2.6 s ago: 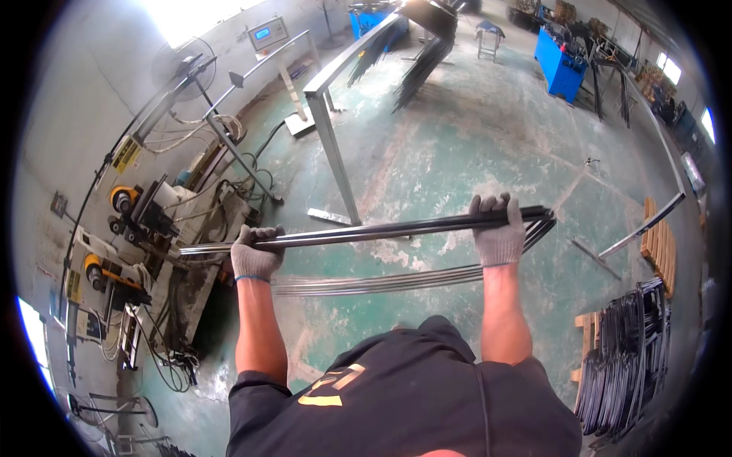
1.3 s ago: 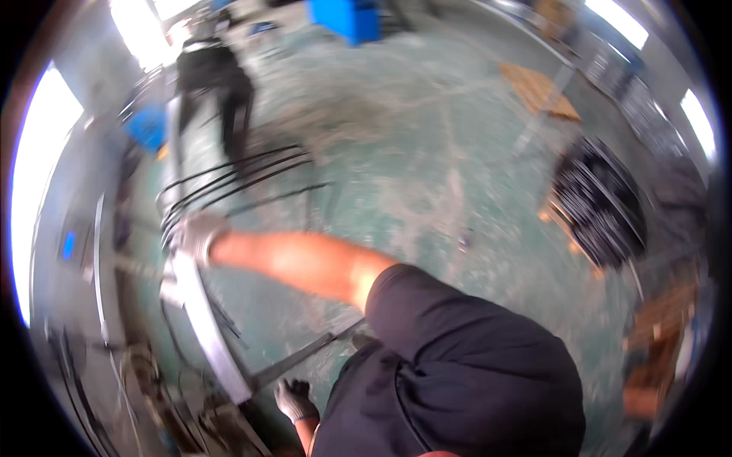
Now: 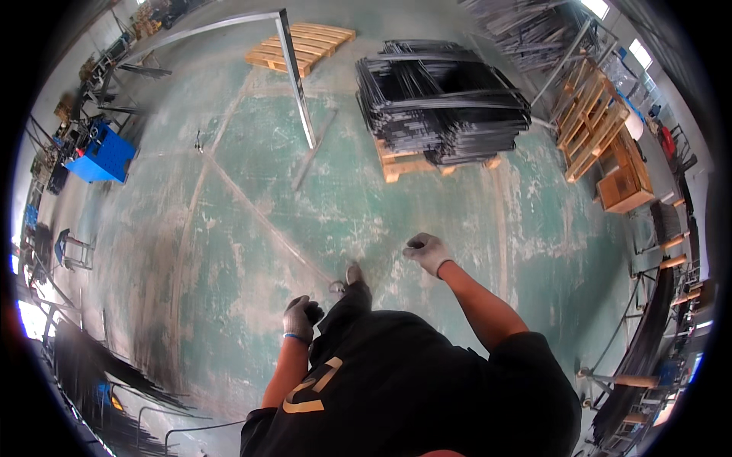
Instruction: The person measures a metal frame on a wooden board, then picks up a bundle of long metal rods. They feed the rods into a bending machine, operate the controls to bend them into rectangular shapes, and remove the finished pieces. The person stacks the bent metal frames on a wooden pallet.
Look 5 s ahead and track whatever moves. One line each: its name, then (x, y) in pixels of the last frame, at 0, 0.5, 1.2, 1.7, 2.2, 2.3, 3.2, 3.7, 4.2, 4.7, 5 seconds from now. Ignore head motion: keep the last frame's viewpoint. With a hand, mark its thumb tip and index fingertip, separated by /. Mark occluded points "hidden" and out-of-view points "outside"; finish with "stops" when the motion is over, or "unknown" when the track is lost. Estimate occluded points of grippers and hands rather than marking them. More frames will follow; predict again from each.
bundle of black U-shaped metal rods: (368, 89) (368, 89) (370, 90) (368, 90) (359, 105) (357, 106) (359, 80) (352, 96) (351, 87) (338, 74) (310, 62)
left hand: (308, 302)/(308, 298) (299, 184)/(301, 186) (331, 122)/(332, 128) (347, 106)/(346, 112) (356, 110)/(362, 118) (355, 109)/(364, 116) (360, 92)/(364, 96) (358, 104)/(359, 107) (360, 89)/(360, 92) (351, 63)/(351, 68) (328, 44)/(326, 46)
right hand: (406, 251)/(413, 246) (424, 167)/(425, 144) (417, 117)/(407, 110) (414, 116)/(410, 115) (415, 127)/(413, 128) (414, 126)/(413, 128) (462, 93)/(487, 94) (481, 126)/(491, 137) (478, 114)/(479, 116) (474, 108)/(472, 111) (456, 95)/(456, 97)

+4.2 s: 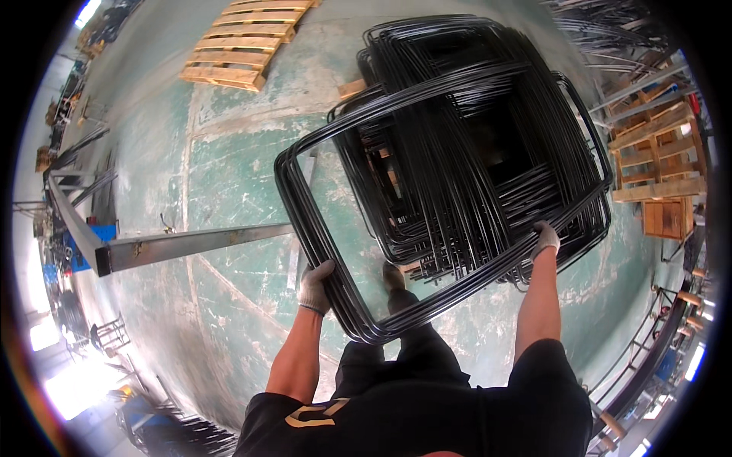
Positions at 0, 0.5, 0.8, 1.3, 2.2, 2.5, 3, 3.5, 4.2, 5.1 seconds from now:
bundle of black U-shaped metal rods: (313, 242) (272, 256) (207, 297) (91, 350) (114, 276) (115, 248) (90, 234) (74, 232) (69, 221) (65, 209)
left hand: (331, 264)/(332, 254) (294, 276)/(297, 266) (224, 324)/(224, 309) (113, 397)/(110, 382) (97, 318)/(96, 309) (89, 281)/(82, 272) (104, 289)/(74, 250) (75, 248)/(69, 233) (87, 229)/(87, 223) (194, 177)/(198, 168)
right hand: (537, 222)/(537, 226) (534, 228)/(531, 232) (511, 222)/(510, 229) (356, 213)/(361, 220) (289, 279)/(292, 285) (275, 283)/(278, 286) (256, 294)/(256, 298) (314, 279)/(320, 276) (414, 186)/(453, 166) (425, 164)/(433, 158)

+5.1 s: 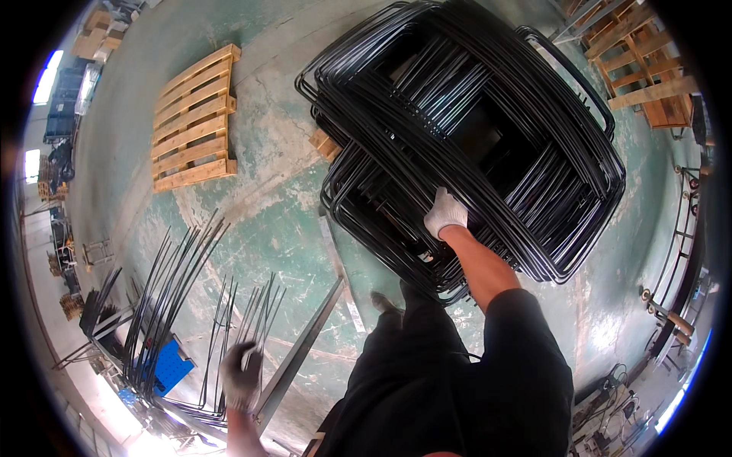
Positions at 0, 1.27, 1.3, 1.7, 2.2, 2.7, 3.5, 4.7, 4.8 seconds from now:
bundle of black U-shaped metal rods: (355, 43) outside outside outside hidden hidden hidden outside outside
left hand: (258, 354)/(255, 344) (367, 208)/(369, 162) (368, 209)/(372, 161) (436, 322)/(486, 233) (482, 444)/(513, 434) outside/(468, 454) outside outside outside
right hand: (438, 213)/(443, 200) (433, 301)/(448, 272) (433, 301)/(447, 274) (441, 312)/(458, 291) unknown

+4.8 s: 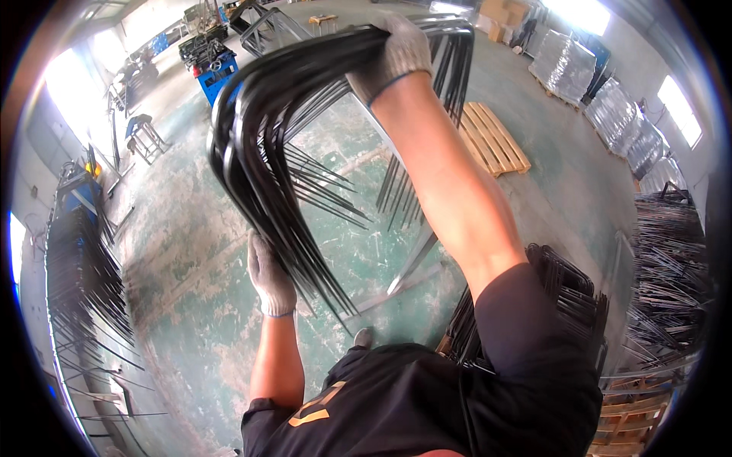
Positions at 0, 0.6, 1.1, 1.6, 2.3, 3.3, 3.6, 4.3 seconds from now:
bundle of black U-shaped metal rods: (332, 57) (326, 138) (339, 110) stops
bundle of black U-shaped metal rods: (532, 439) (532, 439) (532, 439) (532, 439) (521, 439) (490, 438) (479, 440) (508, 439)
left hand: (258, 237)/(268, 222) (287, 268)/(279, 262) (308, 293)/(308, 286) (390, 343)/(390, 338) (466, 372)/(465, 367) (466, 368)/(455, 363) (461, 361)/(453, 357) (496, 343)/(492, 354)
right hand: (376, 15)/(368, 14) (338, 110)/(337, 111) (312, 136)/(310, 148) (495, 363)/(510, 364) (489, 401)/(490, 404) (490, 428)/(500, 443) (499, 450)/(495, 442) outside/(530, 448)

